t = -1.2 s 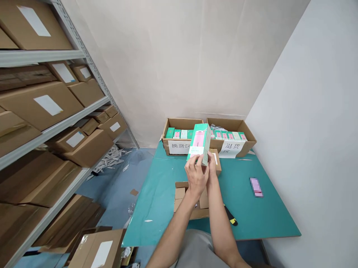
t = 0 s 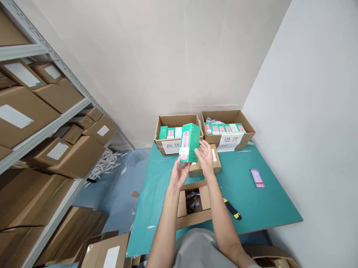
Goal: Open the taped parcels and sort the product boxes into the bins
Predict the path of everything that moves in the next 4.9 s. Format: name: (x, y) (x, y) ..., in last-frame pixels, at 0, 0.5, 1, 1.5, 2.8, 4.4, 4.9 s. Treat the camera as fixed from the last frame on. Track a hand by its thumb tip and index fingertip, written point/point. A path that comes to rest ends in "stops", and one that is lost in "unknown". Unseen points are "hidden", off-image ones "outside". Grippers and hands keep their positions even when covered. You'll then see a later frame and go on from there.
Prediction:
green and pink product box: (190, 143) (196, 151) (194, 141) (202, 133) (192, 132) stops
open empty cardboard box: (193, 204) (193, 204) (193, 204) (193, 204) (193, 204) (179, 214) (141, 265)
left hand: (181, 157)/(182, 156) (190, 158)/(183, 148) (194, 154)/(188, 147) (198, 142)/(195, 138) (192, 138)/(193, 139) (158, 233)/(162, 227) outside
right hand: (195, 149)/(200, 141) (194, 153)/(195, 147) (196, 147)/(197, 143) (200, 138)/(203, 136) (191, 134)/(191, 137) unknown

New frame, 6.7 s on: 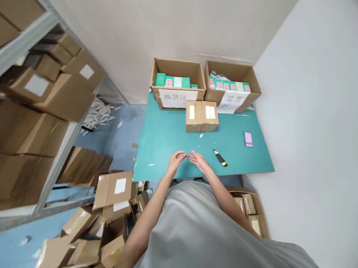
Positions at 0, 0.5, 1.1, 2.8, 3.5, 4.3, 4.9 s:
taped cardboard parcel with white labels: (210, 116) (210, 116) (210, 114) (185, 159) (187, 153) (187, 150) (186, 156)
left hand: (186, 154)/(184, 153) (208, 139)/(206, 139) (197, 138)/(195, 138) unknown
right hand: (192, 151)/(189, 153) (208, 131)/(211, 130) (202, 122)/(212, 120) (196, 168)/(200, 160) (204, 156)/(201, 158) (204, 150)/(203, 151) (202, 161)/(203, 159)

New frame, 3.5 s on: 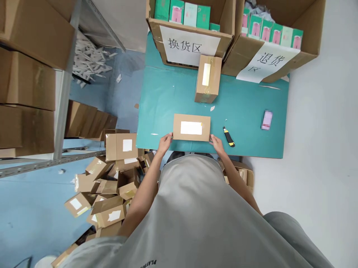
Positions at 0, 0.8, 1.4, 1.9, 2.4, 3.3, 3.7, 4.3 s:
left hand: (174, 132)/(175, 134) (172, 124)/(172, 123) (175, 137)/(174, 131) (176, 134)/(174, 131) unknown
right hand: (210, 134)/(206, 135) (212, 128)/(210, 128) (207, 138)/(208, 136) (206, 135)/(206, 135) (209, 133)/(207, 134) (210, 125)/(210, 130) unknown

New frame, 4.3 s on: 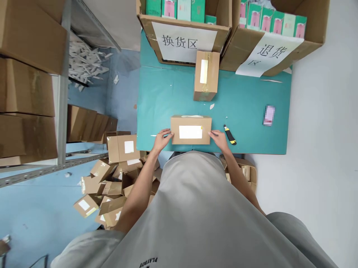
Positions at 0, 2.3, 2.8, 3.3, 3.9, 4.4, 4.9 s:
taped cardboard parcel with white labels: (191, 130) (169, 133) (173, 132) (192, 131) (193, 125) (194, 129) (210, 131)
left hand: (173, 134)/(173, 133) (162, 136)/(161, 136) unknown
right hand: (207, 132)/(207, 133) (166, 154)/(160, 147) (170, 153)/(170, 139) (208, 123)/(208, 127) (210, 126)/(209, 130) (208, 130)/(211, 134) (225, 131)/(226, 132)

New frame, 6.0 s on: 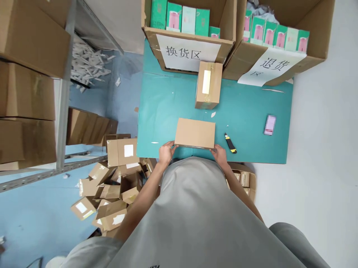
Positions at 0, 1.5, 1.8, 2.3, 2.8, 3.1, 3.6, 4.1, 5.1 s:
taped cardboard parcel with narrow label: (209, 85) (219, 95) (224, 82) stops
black and yellow utility knife: (230, 144) (230, 144) (230, 144) (228, 139) (218, 132) (219, 142) (213, 135) (185, 140) (189, 137)
left hand: (177, 145)/(178, 142) (201, 97)/(203, 97) (209, 83)/(210, 77) (173, 119)/(168, 117) (183, 127)/(179, 122) (185, 136)/(182, 131) (186, 141)/(185, 132) stops
right hand: (209, 148)/(210, 149) (214, 107)/(212, 114) (212, 92)/(209, 99) (226, 140)/(231, 136) (218, 128)/(217, 129) (220, 134)/(219, 136) (210, 136)/(213, 130) (188, 142)/(187, 138) (190, 138)/(193, 139)

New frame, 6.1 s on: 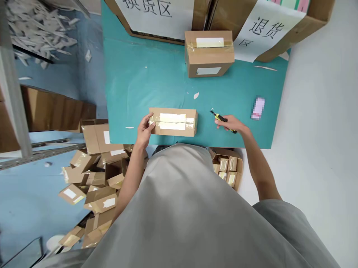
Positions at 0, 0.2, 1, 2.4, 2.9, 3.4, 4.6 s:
taped cardboard parcel with white labels: (173, 122) (171, 121) (183, 123) (183, 119) (182, 120) (180, 120) (179, 120)
black and yellow utility knife: (223, 121) (206, 127) (207, 118) (165, 128) (164, 140) (202, 127) (201, 124)
right hand: (213, 122)/(215, 125) (196, 123)/(199, 127) (196, 120)/(201, 121) (159, 131)/(169, 123) (160, 146)/(167, 135) (192, 129)/(201, 126) (194, 124)/(197, 123)

